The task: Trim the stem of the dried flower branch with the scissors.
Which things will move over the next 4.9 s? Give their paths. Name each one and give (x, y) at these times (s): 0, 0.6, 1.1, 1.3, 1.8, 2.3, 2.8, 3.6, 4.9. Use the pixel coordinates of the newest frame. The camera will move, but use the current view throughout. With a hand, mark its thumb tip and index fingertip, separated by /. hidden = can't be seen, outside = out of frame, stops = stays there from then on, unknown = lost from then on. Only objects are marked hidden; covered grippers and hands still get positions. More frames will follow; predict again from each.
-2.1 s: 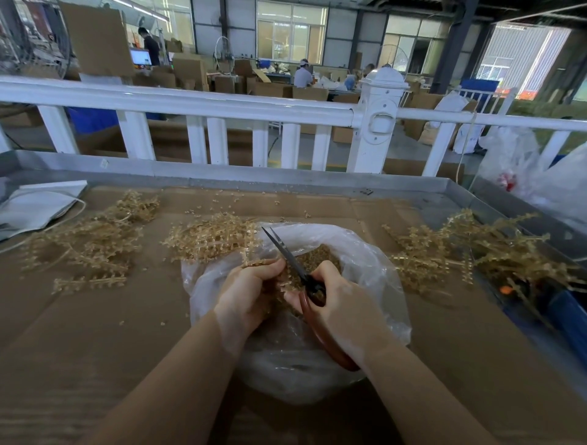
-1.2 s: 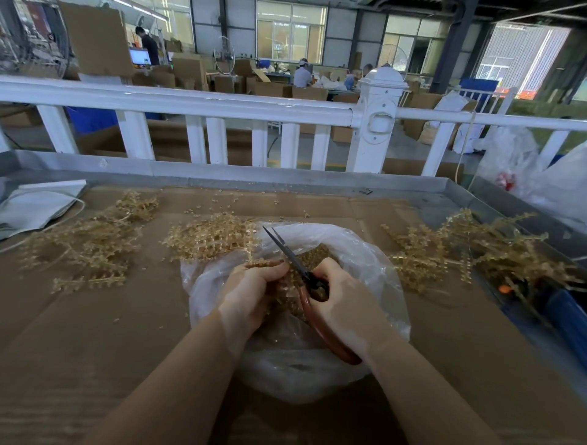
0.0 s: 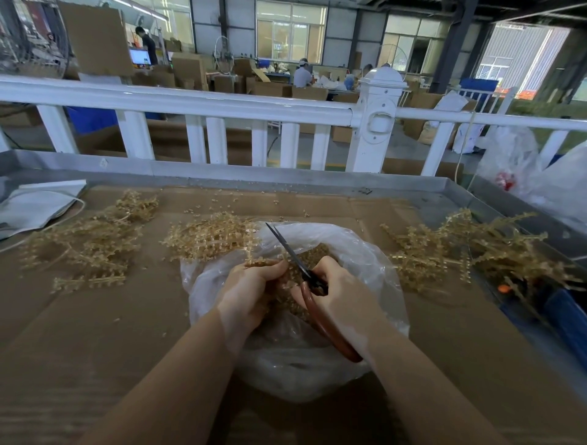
red-handled scissors: (310, 279) (312, 277) (326, 271) (324, 276) (325, 278) (324, 278) (323, 279) (336, 282) (331, 289)
small golden dried flower branch: (283, 282) (287, 277) (288, 262) (287, 256) (288, 258) (286, 258) (281, 250) (272, 232) (275, 231)
left hand: (292, 269)/(294, 268) (294, 271)/(297, 270) (279, 277)/(286, 258) (281, 270)/(284, 256) (286, 277)/(282, 260) (288, 274)/(285, 262) (290, 277)/(278, 256) (269, 243)/(264, 239) (269, 250)/(265, 245)
right hand: (290, 281)/(309, 282) (290, 276)/(305, 272) (314, 270)/(322, 265) (307, 281)/(318, 276) (309, 292)/(319, 278) (311, 293)/(319, 279) (310, 294)/(320, 276) (313, 295)/(325, 284) (311, 299)/(323, 291)

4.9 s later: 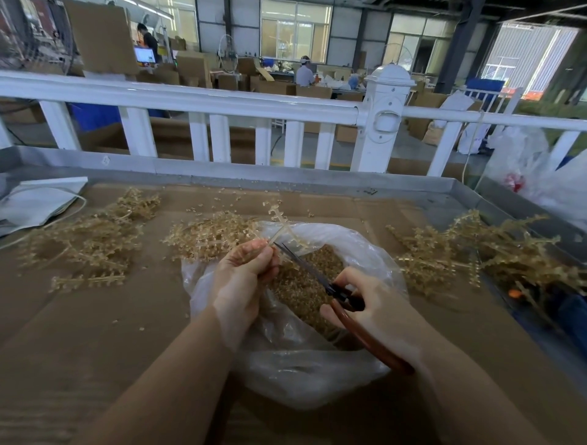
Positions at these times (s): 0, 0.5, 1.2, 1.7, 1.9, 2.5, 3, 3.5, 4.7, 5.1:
right hand: (316, 303)/(329, 295) (325, 300)/(330, 291) (322, 306)/(329, 296) (320, 310)/(330, 296) (319, 314)/(332, 298) (316, 312)/(334, 298) (315, 316)/(332, 299) (314, 312)/(331, 298) (311, 307)/(332, 301) (306, 310)/(328, 302)

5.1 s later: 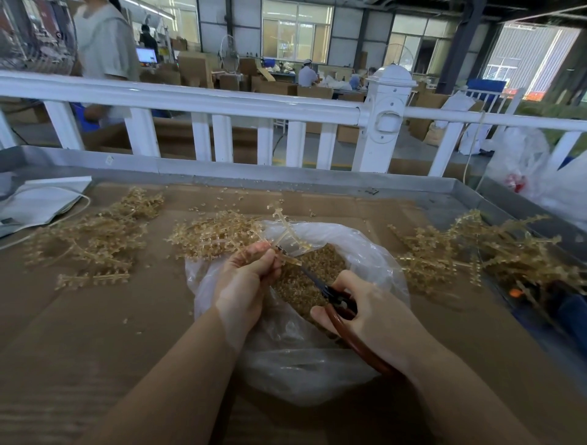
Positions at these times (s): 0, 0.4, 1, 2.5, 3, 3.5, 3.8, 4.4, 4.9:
red-handled scissors: (331, 295) (332, 296) (332, 298) (330, 296) (329, 298) (332, 298) (335, 298) (333, 299) (350, 281)
small golden dried flower branch: (285, 239) (281, 238) (285, 240) (288, 242) (290, 245) (285, 246) (274, 256) (287, 249) (291, 251)
right hand: (309, 308)/(330, 300) (308, 309)/(330, 299) (310, 312)/(333, 305) (306, 304)/(327, 303) (308, 311)/(329, 305) (311, 312)/(333, 304) (315, 319)/(336, 305) (311, 313)/(331, 306) (325, 283)/(341, 278)

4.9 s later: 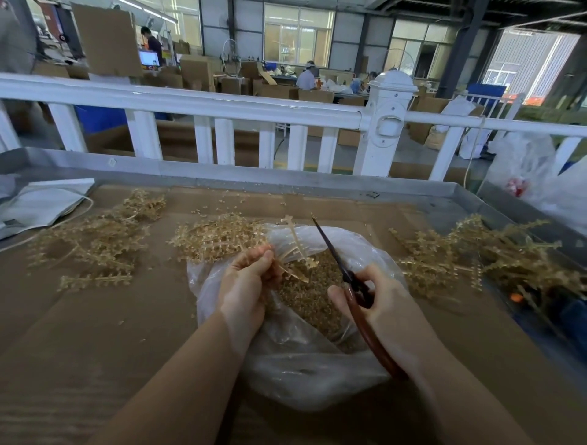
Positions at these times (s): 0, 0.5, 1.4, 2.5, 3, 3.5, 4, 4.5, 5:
red-handled scissors: (352, 284) (325, 293) (325, 297) (319, 295) (319, 292) (325, 288) (337, 278) (336, 283) (331, 287)
small golden dried flower branch: (293, 254) (292, 271) (296, 272) (300, 273) (303, 268) (305, 269) (303, 269) (308, 260) (297, 261)
left hand: (273, 254)/(273, 251) (278, 254)/(275, 248) (286, 254)/(285, 256) (274, 253)/(274, 255) (283, 258)/(283, 257) (287, 260)/(287, 257) (275, 257)/(275, 253) (283, 252)/(291, 242) (280, 267)/(289, 259)
right hand: (327, 286)/(342, 281) (301, 300)/(323, 295) (301, 305)/(323, 298) (294, 303)/(319, 296) (293, 298)/(315, 292) (300, 293)/(318, 289) (311, 286)/(330, 274) (310, 294)/(331, 281) (317, 298)/(329, 284)

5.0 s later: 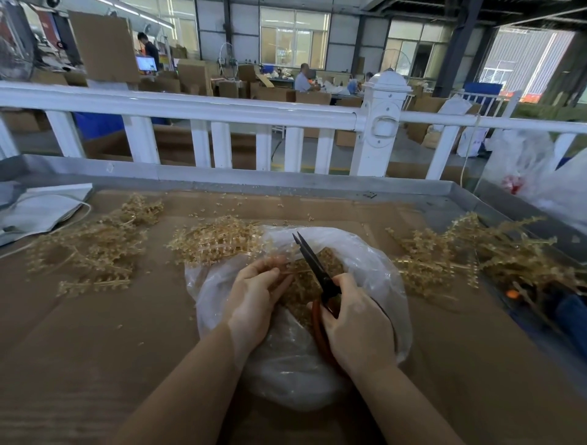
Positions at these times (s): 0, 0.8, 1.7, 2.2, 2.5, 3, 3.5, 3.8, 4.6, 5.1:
red-handled scissors: (328, 287) (329, 290) (351, 267) (328, 297) (323, 301) (320, 296) (324, 301) (323, 299) stops
small golden dried flower branch: (293, 262) (293, 257) (294, 249) (293, 245) (290, 244) (293, 248) stops
left hand: (277, 269)/(286, 261) (282, 270)/(290, 263) (284, 261)/(287, 254) (283, 258)/(278, 248) (279, 261)/(276, 248) (285, 267)/(281, 255) (286, 267)/(279, 257) (283, 269)/(280, 255) (287, 271)/(280, 258) (288, 273)/(281, 261)
right hand: (314, 298)/(326, 284) (315, 298)/(326, 281) (323, 272)/(337, 264) (312, 304)/(326, 296) (299, 307)/(318, 296) (297, 298)/(320, 297) (297, 307)/(325, 304) (297, 308)/(322, 297) (298, 299)/(320, 297) (296, 300)/(322, 298)

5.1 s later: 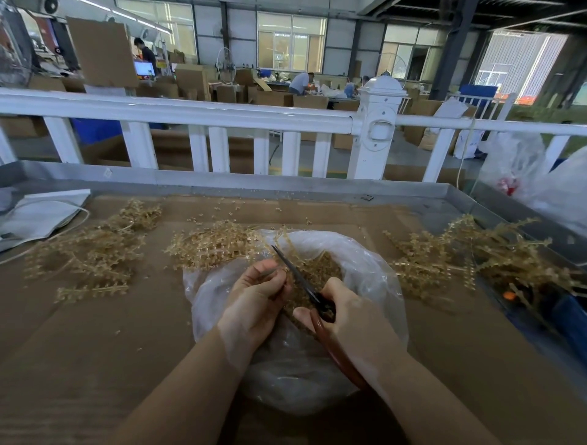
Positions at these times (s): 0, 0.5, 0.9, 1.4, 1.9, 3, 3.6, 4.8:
small golden dried flower branch: (290, 254) (291, 255) (296, 260) (307, 258) (300, 263) (301, 265) (302, 266) (296, 262)
left hand: (285, 277)/(278, 265) (279, 276)/(280, 260) (276, 271)/(273, 267) (277, 267)/(275, 261) (274, 266)/(279, 262) (276, 268)/(282, 268) stops

